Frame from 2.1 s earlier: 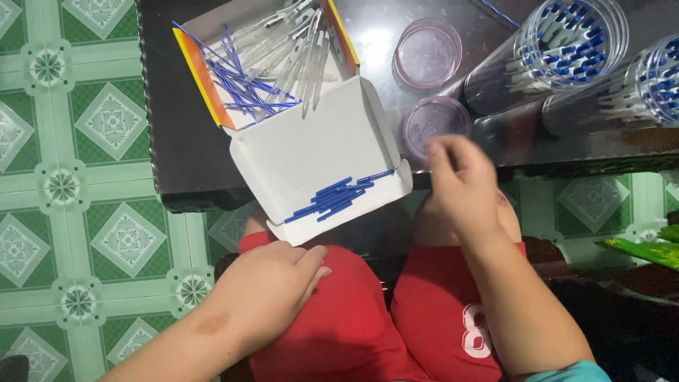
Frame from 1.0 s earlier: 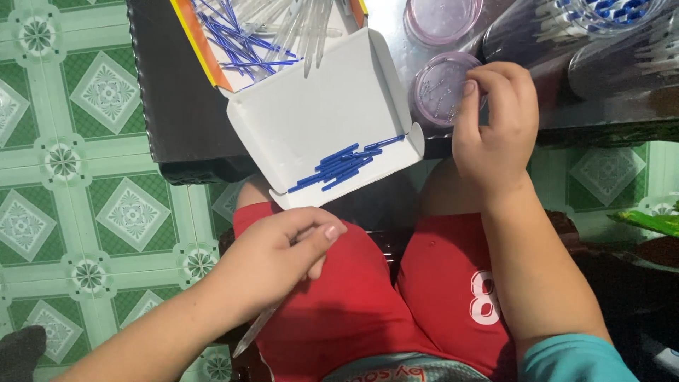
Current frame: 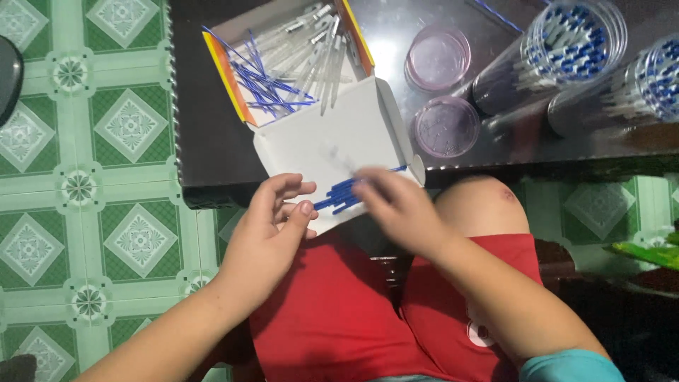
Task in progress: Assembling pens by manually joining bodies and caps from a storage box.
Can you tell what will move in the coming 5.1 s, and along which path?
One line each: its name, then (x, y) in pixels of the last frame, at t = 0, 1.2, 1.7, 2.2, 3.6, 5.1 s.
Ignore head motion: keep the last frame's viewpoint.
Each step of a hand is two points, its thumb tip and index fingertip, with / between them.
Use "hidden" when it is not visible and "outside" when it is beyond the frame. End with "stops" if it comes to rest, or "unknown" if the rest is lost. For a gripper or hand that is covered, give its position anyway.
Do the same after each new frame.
clear pen with white clip: hidden hidden hidden outside (352, 333) (348, 326)
left hand: (306, 208)/(301, 184) (316, 358)/(311, 323) (309, 357)/(306, 333) (327, 353)/(326, 318) (318, 351)/(329, 338) (312, 351)/(328, 336)
right hand: (357, 188)/(354, 176) (675, 55)/(659, 41) (668, 78)/(650, 79) outside (371, 340)/(369, 339) (378, 257)/(373, 258)

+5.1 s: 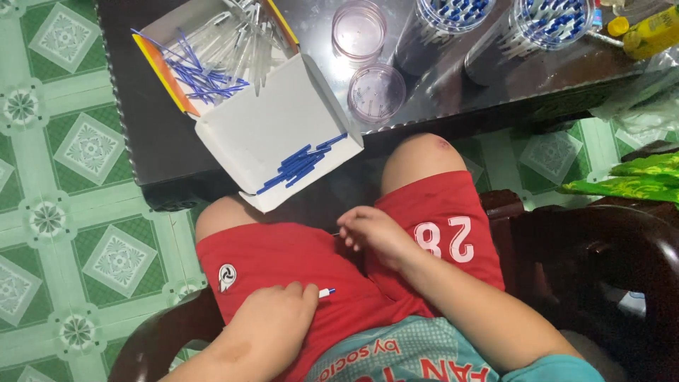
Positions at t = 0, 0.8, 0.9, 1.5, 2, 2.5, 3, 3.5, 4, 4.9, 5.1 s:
clear pen with white clip: (323, 293) (320, 309) (321, 311) (279, 320) (238, 328) (249, 263) (283, 249) (218, 249) (170, 267) (161, 280) (175, 268)
blue pen plunger: (332, 291) hidden hidden hidden hidden (298, 236) (296, 229) (294, 223) (291, 177) hidden hidden
left hand: (291, 321)/(305, 306) (319, 330)/(344, 296) (326, 326)/(344, 296) (337, 323)/(341, 298) (330, 332)/(341, 306) (291, 254)/(298, 233) (286, 251)/(277, 275) (270, 246)/(277, 220) (241, 231)/(252, 205) (243, 225)/(243, 219) (244, 232)/(246, 233)
right hand: (344, 227)/(340, 229) (357, 189)/(364, 188) (351, 192)/(361, 188) (344, 179)/(346, 183) (314, 230)/(323, 235) (288, 180)/(288, 171) (295, 245)/(298, 251) (294, 212)/(311, 233) (284, 184)/(293, 167) (233, 193)/(227, 205) (245, 199)/(237, 212)

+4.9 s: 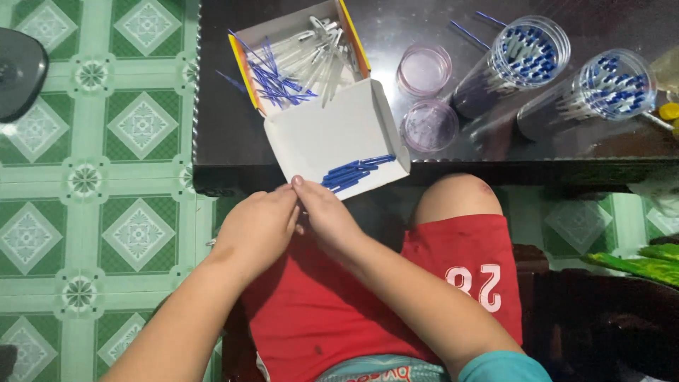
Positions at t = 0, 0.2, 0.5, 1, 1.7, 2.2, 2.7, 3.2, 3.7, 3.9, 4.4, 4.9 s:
clear pen with white clip: (212, 242) (223, 236) (226, 254) hidden hidden (215, 98) (269, 72) hidden hidden hidden hidden hidden
left hand: (297, 208)/(295, 205) (293, 217)/(292, 219) (294, 229)/(295, 213) (269, 189)/(267, 179) (221, 97)/(198, 101) (227, 96)/(223, 107) (283, 72)/(288, 78) (321, 219)/(312, 184) (268, 249)/(302, 213) (273, 257)/(307, 223) (304, 245)/(310, 215) (314, 257)/(350, 218)
right hand: (293, 179)/(281, 189) (298, 188)/(286, 199) (295, 193)/(288, 207) (390, 132)/(385, 143) (475, 132)/(468, 120) (477, 129)/(469, 116) (397, 154)/(390, 135) (339, 72)/(351, 40) (617, 52)/(604, 43) (627, 81)/(623, 75) (653, 53)/(659, 64) (364, 228)/(360, 229)

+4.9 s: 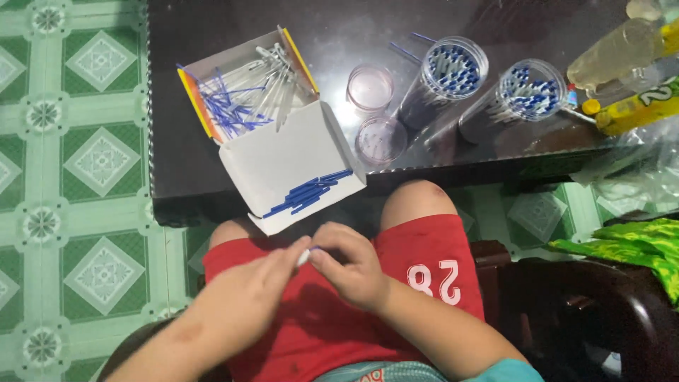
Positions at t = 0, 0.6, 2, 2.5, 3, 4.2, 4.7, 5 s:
clear pen with white clip: (303, 257) (181, 257) (236, 219) (199, 280) (295, 226) hidden hidden hidden
clear pen with white clip: hidden hidden hidden hidden hidden hidden (586, 53) (323, 338)
blue pen plunger: (316, 249) (290, 241) hidden hidden hidden hidden hidden hidden
left hand: (273, 286)/(304, 243) (257, 256)/(280, 236) (230, 219)/(251, 214) (266, 275)/(271, 260) (264, 254)/(284, 214) (328, 335)/(310, 309) (324, 345)/(327, 313) (326, 353)/(318, 314)
right hand: (314, 254)/(312, 254) (294, 230)/(307, 247) (243, 105)/(250, 99) (262, 249)/(268, 272) (363, 151)/(369, 171) (543, 79)/(539, 82) (613, 111)/(610, 134) (337, 339)/(339, 325)

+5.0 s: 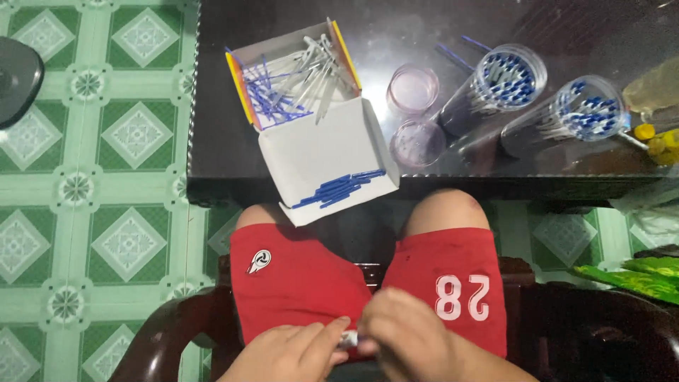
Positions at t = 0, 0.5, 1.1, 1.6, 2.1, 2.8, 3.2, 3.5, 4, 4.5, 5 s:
clear pen with white clip: (347, 340) (299, 312) (331, 287) (282, 292) (303, 271) (311, 261) (312, 281) (310, 277) (312, 272) (312, 265) (309, 271)
blue pen plunger: hidden hidden (342, 283) (341, 273) (332, 265) (318, 255) (323, 270) (319, 269) (323, 262) stops
left hand: (346, 354)/(342, 314) (321, 324)/(349, 288) (329, 299)/(335, 285) (305, 297)/(329, 267) (304, 274)/(299, 280) (307, 273)/(309, 271) (309, 288)/(326, 273) (310, 285)/(308, 292) (306, 287)/(323, 260) (303, 281)/(317, 257) (301, 281)/(316, 256)
right hand: (365, 343)/(367, 329) (354, 287)/(371, 311) (355, 282)/(330, 273) (343, 250)/(337, 244) (313, 256)/(325, 272) (319, 244)/(336, 267) (328, 272)/(326, 268) (321, 261)/(321, 256) (330, 242)/(321, 235) (323, 229)/(323, 220) (356, 178)/(360, 174)

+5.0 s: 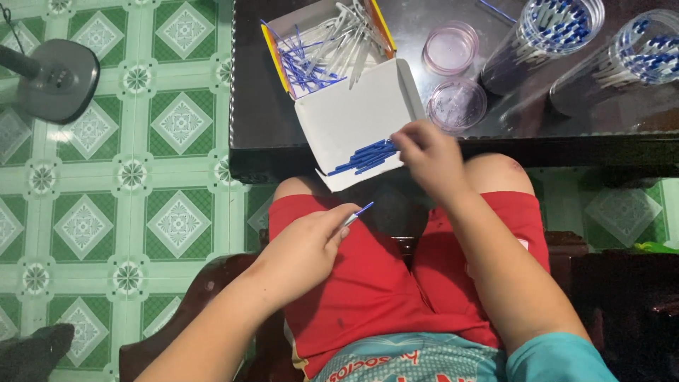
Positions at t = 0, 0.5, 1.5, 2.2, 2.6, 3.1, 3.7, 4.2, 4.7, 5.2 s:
clear pen with white clip: (349, 220) (345, 215) (318, 190) (278, 197) hidden hidden hidden hidden hidden hidden
clear pen with white clip: hidden hidden hidden hidden hidden hidden hidden (467, 237) (375, 231) (287, 236)
left hand: (342, 227)/(355, 207) (344, 224)/(355, 203) (316, 200)/(324, 168) (346, 181)/(345, 186) (349, 38)/(343, 37) (407, 89)/(395, 55) (393, 300)/(391, 275) (436, 273)/(412, 231) (386, 248)/(424, 225) (370, 220)/(376, 211)
right hand: (393, 136)/(397, 132) (362, 203)/(352, 203) (318, 74)/(326, 60) (398, 161)/(390, 169) (459, 97)/(459, 97) outside (675, 43)/(670, 54) (526, 261)/(502, 238) (424, 220)/(439, 244) (413, 184)/(426, 216)

